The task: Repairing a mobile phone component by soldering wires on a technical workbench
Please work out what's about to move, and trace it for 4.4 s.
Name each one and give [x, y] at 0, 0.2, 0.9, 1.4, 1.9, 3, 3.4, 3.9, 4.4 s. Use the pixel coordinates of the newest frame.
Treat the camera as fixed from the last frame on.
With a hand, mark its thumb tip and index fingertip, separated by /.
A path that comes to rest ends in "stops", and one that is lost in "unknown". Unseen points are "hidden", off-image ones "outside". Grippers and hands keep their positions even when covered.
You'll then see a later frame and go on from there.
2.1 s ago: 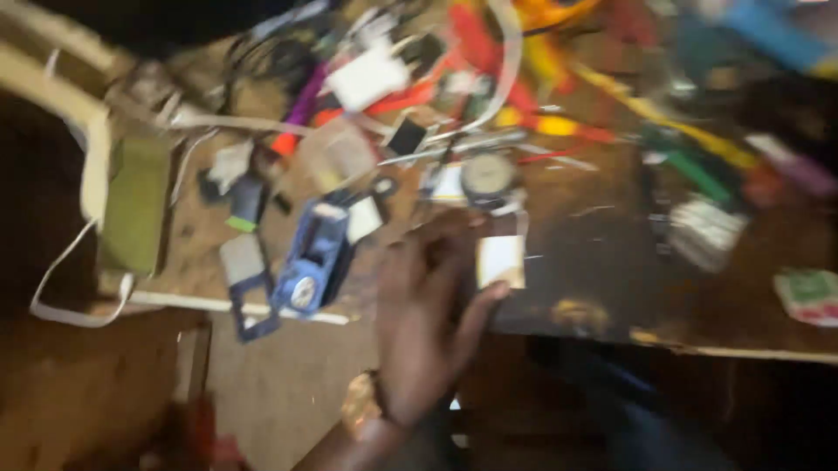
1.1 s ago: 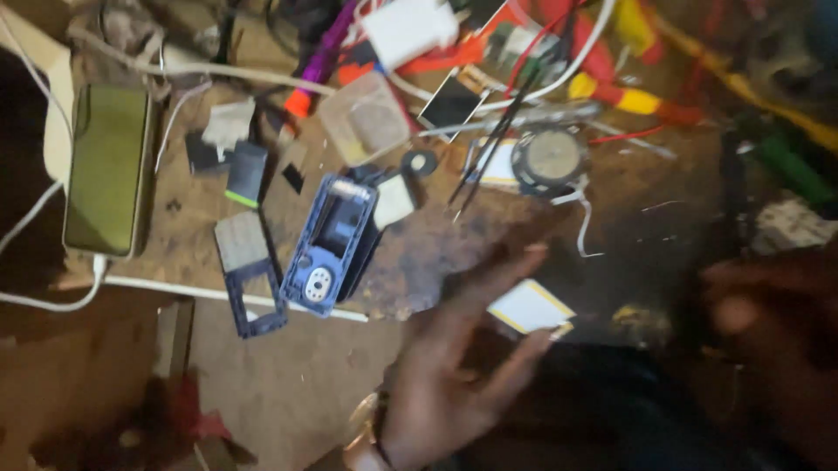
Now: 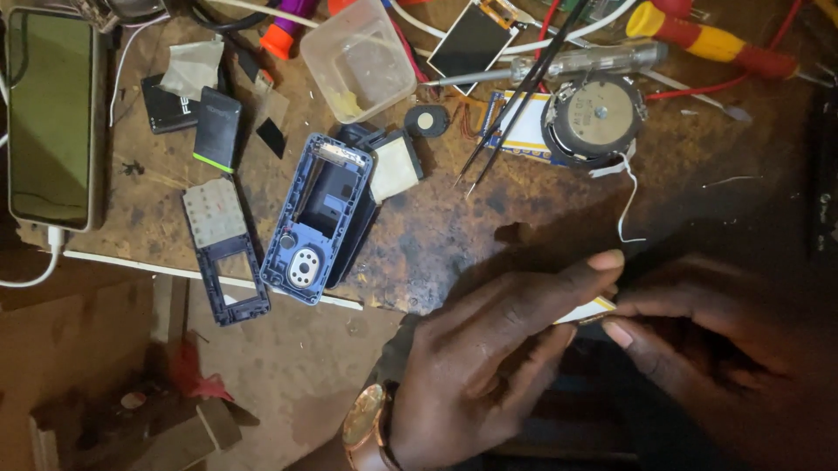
small white LCD screen with yellow edges: [585, 310] [589, 310] [541, 294] [564, 294] hidden [543, 264] [543, 269] stops
left hand: [567, 322]/[605, 267] [568, 321]/[604, 268] [553, 325]/[542, 242] [570, 322]/[570, 244] [575, 321]/[622, 289] [558, 326]/[560, 334] [543, 335]/[563, 316] [538, 340]/[562, 323] [541, 338]/[555, 327]
right hand: [618, 340]/[594, 311] [615, 337]/[593, 312] outside [821, 260]/outside [720, 353]/[702, 318] [650, 329]/[629, 301] [606, 334]/[586, 305] [607, 328]/[585, 309] [616, 329]/[585, 306]

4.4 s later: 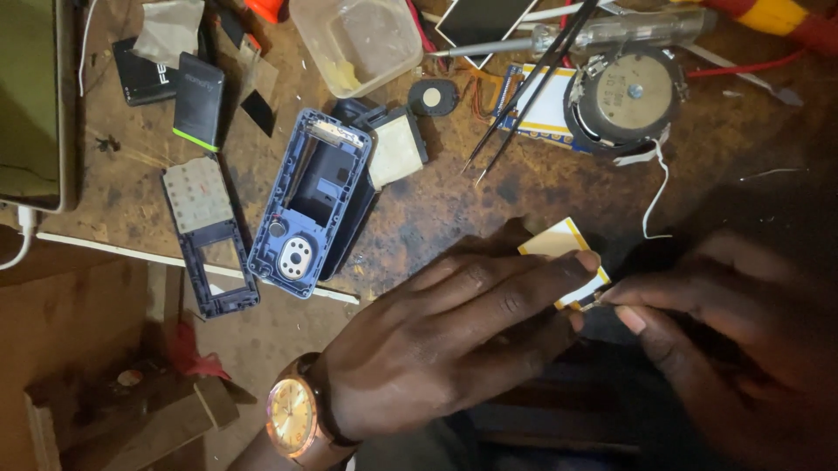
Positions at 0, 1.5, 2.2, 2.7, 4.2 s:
small white LCD screen with yellow edges: [564, 258] [566, 257] [564, 256] [573, 269] [577, 278]
left hand: [557, 330]/[573, 318] [557, 332]/[581, 315] [555, 336]/[587, 314] [565, 299]/[515, 193] [552, 303]/[578, 250]
right hand: [633, 321]/[601, 296] [625, 324]/[592, 299] [628, 320]/[590, 297] [710, 274]/[708, 259] [683, 342]/[668, 310]

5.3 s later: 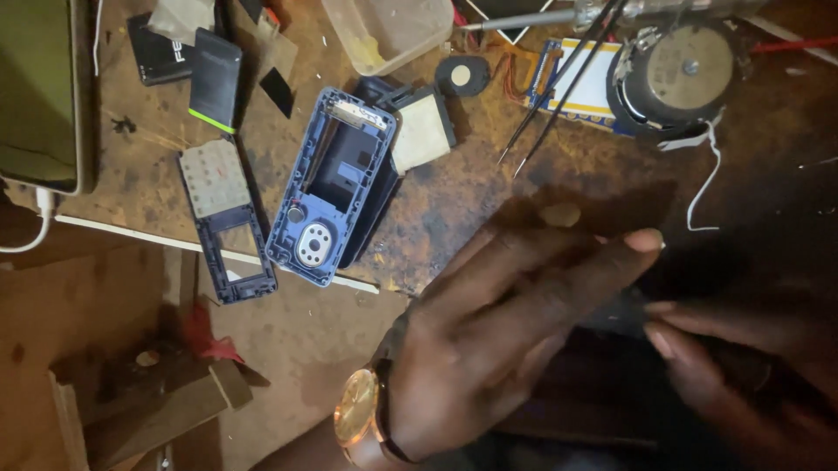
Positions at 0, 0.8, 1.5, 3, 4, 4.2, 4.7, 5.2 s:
small white LCD screen with yellow edges: hidden [639, 260] [623, 267] [614, 270] stops
left hand: [585, 291]/[631, 245] [578, 287]/[629, 236] [581, 293]/[614, 226] [581, 283]/[622, 229] stops
right hand: [657, 341]/[638, 310] [639, 312]/[619, 275] [633, 314]/[614, 286] [642, 317]/[622, 294] stops

